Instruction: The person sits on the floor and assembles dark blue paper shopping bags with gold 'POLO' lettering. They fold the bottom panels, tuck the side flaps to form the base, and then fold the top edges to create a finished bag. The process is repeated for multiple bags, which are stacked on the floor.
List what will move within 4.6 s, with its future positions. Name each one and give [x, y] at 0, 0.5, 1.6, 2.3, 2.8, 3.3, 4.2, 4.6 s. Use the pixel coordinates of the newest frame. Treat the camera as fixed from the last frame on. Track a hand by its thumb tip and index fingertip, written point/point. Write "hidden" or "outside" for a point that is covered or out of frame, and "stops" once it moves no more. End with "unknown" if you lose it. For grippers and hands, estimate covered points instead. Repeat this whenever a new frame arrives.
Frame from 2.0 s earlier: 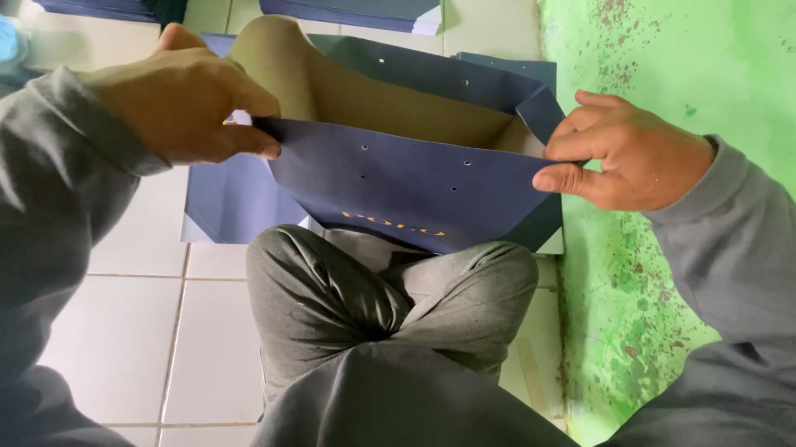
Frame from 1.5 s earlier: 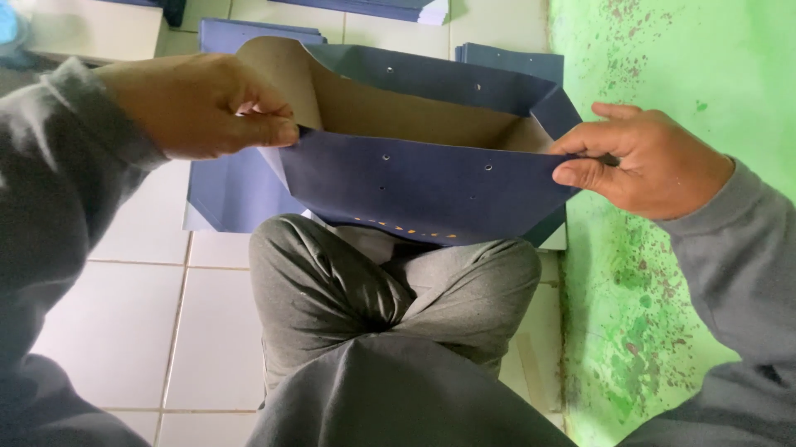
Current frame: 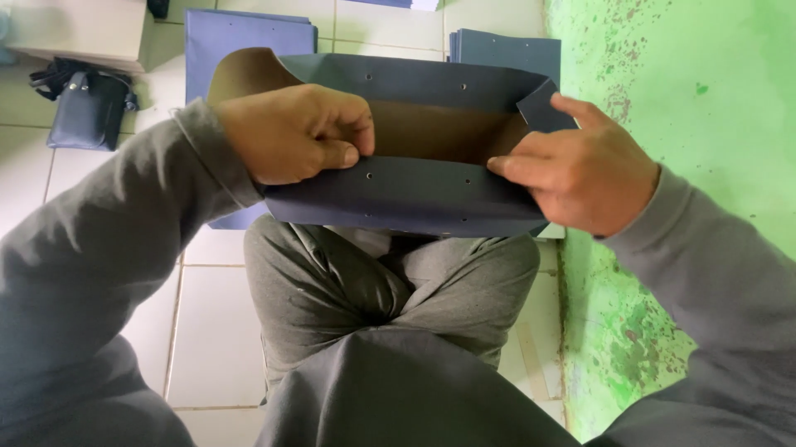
dark blue POLO paper bag: [396, 147] [391, 144] [415, 102] [396, 97] [385, 95] [404, 103] [416, 107] [421, 98]
left hand: [343, 158]/[363, 159] [366, 222]/[359, 151] [422, 157]/[424, 153] [342, 133]/[354, 133] [394, 183]/[369, 167] [426, 204]/[388, 192] [428, 214]/[409, 214] [435, 198]/[423, 196]
right hand: [529, 169]/[497, 160] [475, 210]/[485, 159] [450, 190]/[466, 184] [495, 172]/[477, 125] [504, 162]/[491, 141] [489, 182]/[496, 159] [493, 206]/[513, 202] [467, 193]/[472, 190]

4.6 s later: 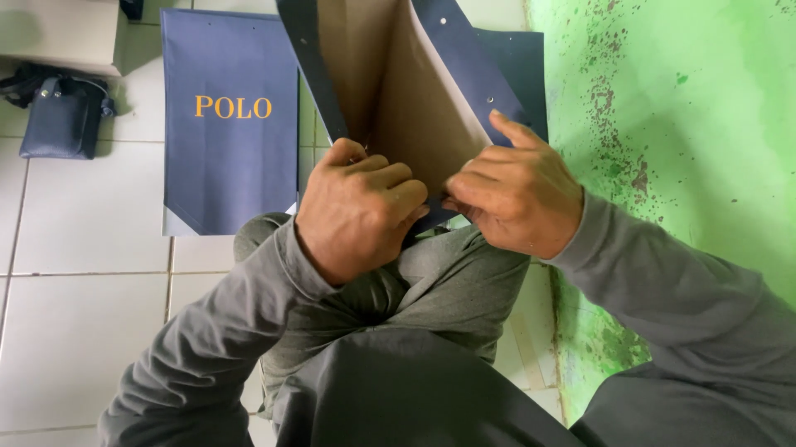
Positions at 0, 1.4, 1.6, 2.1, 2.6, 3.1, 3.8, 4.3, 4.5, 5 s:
dark blue POLO paper bag: [398, 106] [362, 115] [361, 118] [356, 93] [386, 80] [389, 82] [410, 93] [421, 100] [428, 100] [438, 107]
left hand: [418, 204]/[406, 204] [320, 109]/[302, 106] [337, 115]/[321, 131] [226, 62]/[288, 39] [303, 190]/[344, 129] [331, 167]/[363, 121] [356, 150]/[381, 159] [373, 154]/[375, 150] [379, 159]/[401, 104] [379, 152]/[347, 146]
right hand: [450, 198]/[454, 195] [458, 183]/[451, 121] [424, 125]/[407, 110] [466, 67]/[446, 77] [485, 25]/[451, 14] [456, 174]/[430, 105] [445, 179]/[475, 164] [459, 147]/[486, 150] [465, 160]/[446, 124] [454, 181]/[453, 132]

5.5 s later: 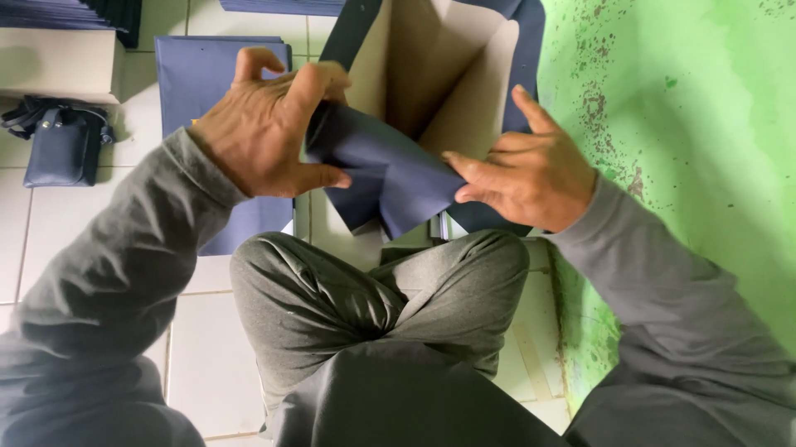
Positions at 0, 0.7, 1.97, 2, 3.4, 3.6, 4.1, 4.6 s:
dark blue POLO paper bag: [425, 112] [439, 116] [386, 126] [386, 126] [390, 117] [392, 112] [378, 111] [387, 114]
left hand: [335, 178]/[344, 86] [385, 173]/[391, 138] [384, 199]/[376, 189] [389, 198]/[378, 192] [393, 218]/[371, 212] [407, 210]/[366, 198] [347, 189]/[328, 154] [339, 185]/[319, 140]
right hand: [459, 194]/[453, 159] [493, 188]/[500, 186] [501, 195]/[506, 174] [495, 196]/[500, 176] [479, 195]/[481, 188] [464, 192]/[472, 184] [451, 167]/[465, 121] [422, 173]/[405, 155]

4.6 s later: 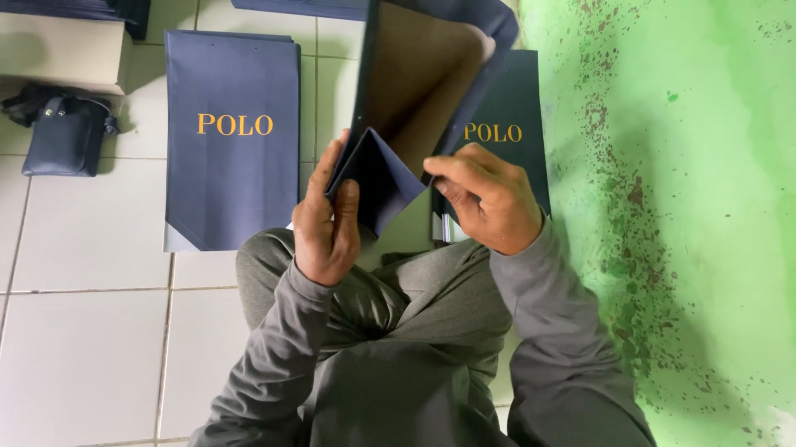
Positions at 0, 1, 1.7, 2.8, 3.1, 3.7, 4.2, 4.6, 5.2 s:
dark blue POLO paper bag: [404, 118] [435, 151] [411, 163] [411, 167] [411, 177] [455, 213] [453, 210] [431, 185] [400, 186]
left hand: [351, 187]/[333, 141] [358, 179]/[362, 163] [305, 137]/[304, 137] [337, 151]/[332, 121] [353, 179]/[363, 144] [383, 244]/[412, 189] [376, 248]/[400, 202] [369, 189]/[388, 172] [388, 167]/[413, 148]
right hand: [436, 179]/[420, 160] [383, 165]/[398, 163] [485, 73]/[491, 45] [473, 187]/[486, 146] [531, 154]/[509, 133] [511, 137]/[522, 147] [518, 126]/[507, 131] [530, 161]/[514, 87] [474, 175]/[523, 112]

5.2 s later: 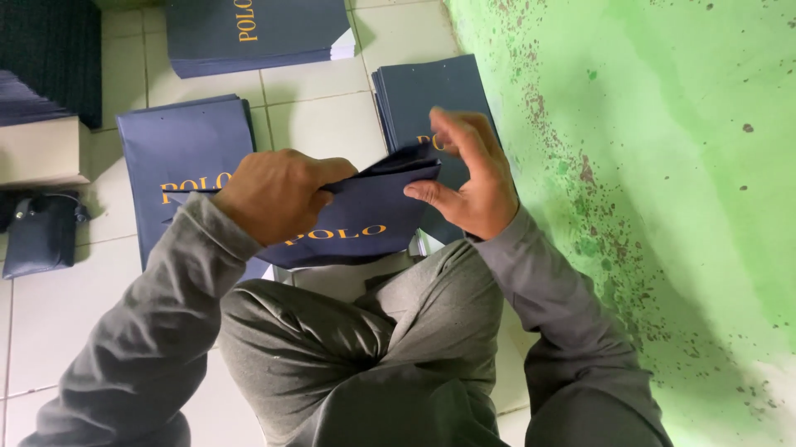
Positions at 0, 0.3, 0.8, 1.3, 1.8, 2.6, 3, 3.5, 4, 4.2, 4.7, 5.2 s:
dark blue POLO paper bag: [338, 211] [335, 206] [332, 211] [324, 222] [319, 220] [326, 224] [328, 224] [345, 233] [353, 236] [355, 238] [347, 236] [334, 230]
left hand: [328, 194]/[348, 171] [360, 185]/[361, 158] [380, 177]/[378, 165] [385, 170]/[378, 163] [369, 167]/[372, 185] [386, 183]/[377, 174] [391, 187]/[382, 173] [396, 180]/[406, 165] [396, 161]/[391, 159] [402, 170]/[398, 165] [440, 172]/[434, 174] [423, 168]/[400, 181]
right hand: [401, 185]/[427, 117] [403, 178]/[413, 155] [420, 177]/[428, 144] [426, 159]/[426, 164] [425, 147]/[436, 155] [420, 176]/[433, 173] [427, 185]/[433, 179] [431, 192]/[429, 192] [453, 192]/[449, 183] [450, 189]/[448, 183] [432, 193]/[440, 165] [432, 172]/[432, 172]

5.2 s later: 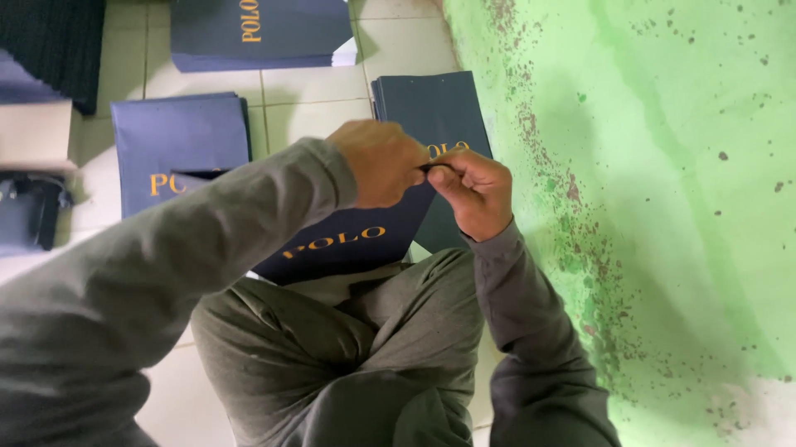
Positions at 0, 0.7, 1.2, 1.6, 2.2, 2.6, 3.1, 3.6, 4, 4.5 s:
dark blue POLO paper bag: [330, 226] [313, 238] [318, 232] [322, 230] [312, 224] [317, 229] [327, 205] [329, 172] [328, 191] [321, 206]
left hand: [421, 171]/[397, 182] [388, 183]/[370, 197] [282, 201]/[277, 206] [264, 213]/[249, 205] [246, 208]/[238, 201] [228, 207]/[215, 202] [266, 225]/[263, 230] [291, 243]/[276, 237] [299, 246]/[276, 236] [289, 259]/[276, 251]
right hand: [430, 175]/[430, 175] [412, 187]/[412, 180] [411, 192]/[412, 181] [378, 187]/[393, 179] [389, 189]/[387, 157] [426, 172]/[423, 172] [396, 209]/[395, 199] [386, 241]/[393, 228] [397, 221]/[403, 216] [293, 376]/[292, 369]

